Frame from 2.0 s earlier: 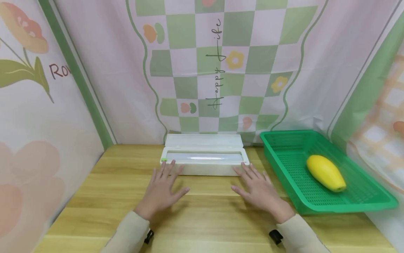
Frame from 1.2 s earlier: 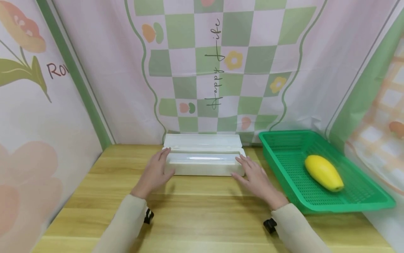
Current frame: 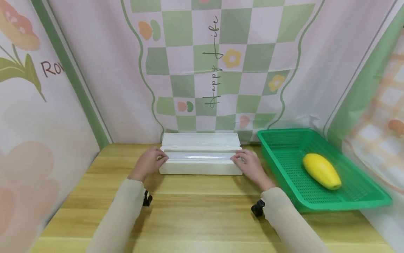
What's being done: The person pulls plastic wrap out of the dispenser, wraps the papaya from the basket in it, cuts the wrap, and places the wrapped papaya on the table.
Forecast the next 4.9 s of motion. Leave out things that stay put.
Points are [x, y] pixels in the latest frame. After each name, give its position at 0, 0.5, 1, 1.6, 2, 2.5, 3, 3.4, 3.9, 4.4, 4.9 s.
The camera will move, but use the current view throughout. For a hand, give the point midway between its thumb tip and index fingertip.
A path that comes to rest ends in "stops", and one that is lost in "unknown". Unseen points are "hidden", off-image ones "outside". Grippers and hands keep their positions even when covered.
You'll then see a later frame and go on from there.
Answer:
clear plastic wrap: [201, 158] [201, 158] [201, 158] [201, 156] [202, 155] [202, 154] [202, 152] [203, 149] [203, 147] [203, 144] [204, 141]
left hand: [176, 159] [176, 158] [177, 156] [177, 151] [176, 148] [175, 146] [173, 141] [174, 136] [173, 132] [171, 127] [170, 121]
right hand: [241, 158] [243, 158] [242, 159] [243, 154] [246, 150] [247, 146] [249, 143] [252, 138] [254, 134] [256, 130] [259, 126]

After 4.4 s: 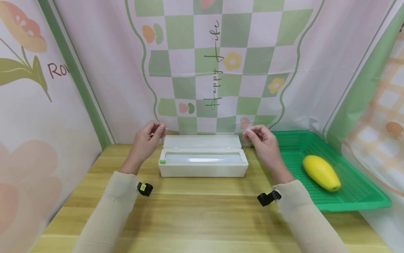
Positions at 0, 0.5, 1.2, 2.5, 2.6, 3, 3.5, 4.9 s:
clear plastic wrap: [204, 144] [204, 141] [205, 136] [206, 127] [206, 127] [208, 129] [209, 140] [209, 184]
left hand: [173, 127] [172, 122] [169, 112] [163, 95] [163, 94] [163, 101] [164, 118] [177, 188]
right hand: [256, 131] [259, 127] [263, 116] [273, 98] [274, 98] [279, 107] [286, 128] [267, 194]

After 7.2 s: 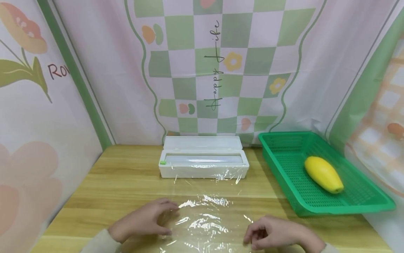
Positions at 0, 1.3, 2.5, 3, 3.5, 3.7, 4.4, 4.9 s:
yellow papaya: [323, 174] [323, 174] [322, 175] [319, 169] [315, 163] [313, 160] [282, 146] [252, 158]
right hand: [258, 246] [288, 170] [334, 171] unknown

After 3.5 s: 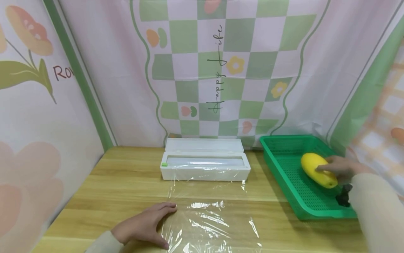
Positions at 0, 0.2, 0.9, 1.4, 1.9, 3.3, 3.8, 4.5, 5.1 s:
yellow papaya: [316, 166] [315, 163] [284, 149] [255, 160] [230, 186] [207, 212] [208, 211] [209, 207] [210, 207]

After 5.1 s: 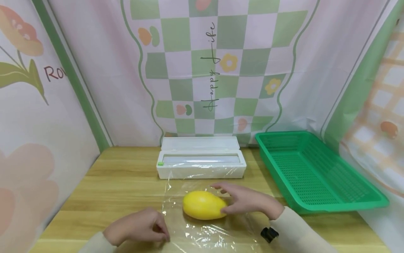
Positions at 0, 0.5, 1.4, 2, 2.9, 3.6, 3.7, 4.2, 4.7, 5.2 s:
clear plastic wrap: [206, 221] [206, 221] [204, 220] [203, 205] [204, 198] [203, 198] [203, 198] [204, 198] [203, 197] [203, 194]
left hand: [175, 239] [173, 251] [168, 248] [171, 222] [178, 195] [183, 197] [183, 197] [201, 207] [203, 203] [205, 201]
right hand: [225, 198] [246, 219] [258, 251] [256, 225] [251, 200] [243, 203] [243, 203] [243, 202] [233, 199] [227, 202]

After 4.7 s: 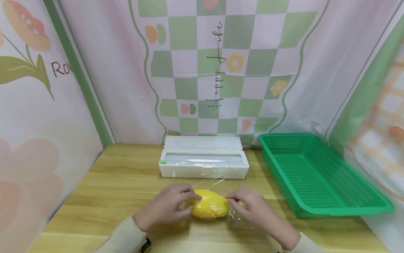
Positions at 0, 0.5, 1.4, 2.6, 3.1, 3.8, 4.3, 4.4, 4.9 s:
yellow papaya: [208, 203] [207, 200] [206, 207] [207, 201] [206, 196] [206, 190] [206, 185] stops
clear plastic wrap: [208, 197] [207, 194] [206, 197] [206, 193] [206, 189] [206, 185] [206, 182] stops
left hand: [205, 203] [207, 200] [205, 207] [206, 204] [207, 198] [207, 191] [206, 187] stops
right hand: [235, 199] [229, 202] [227, 209] [226, 204] [223, 200] [224, 191] [226, 184] [226, 183] [225, 180]

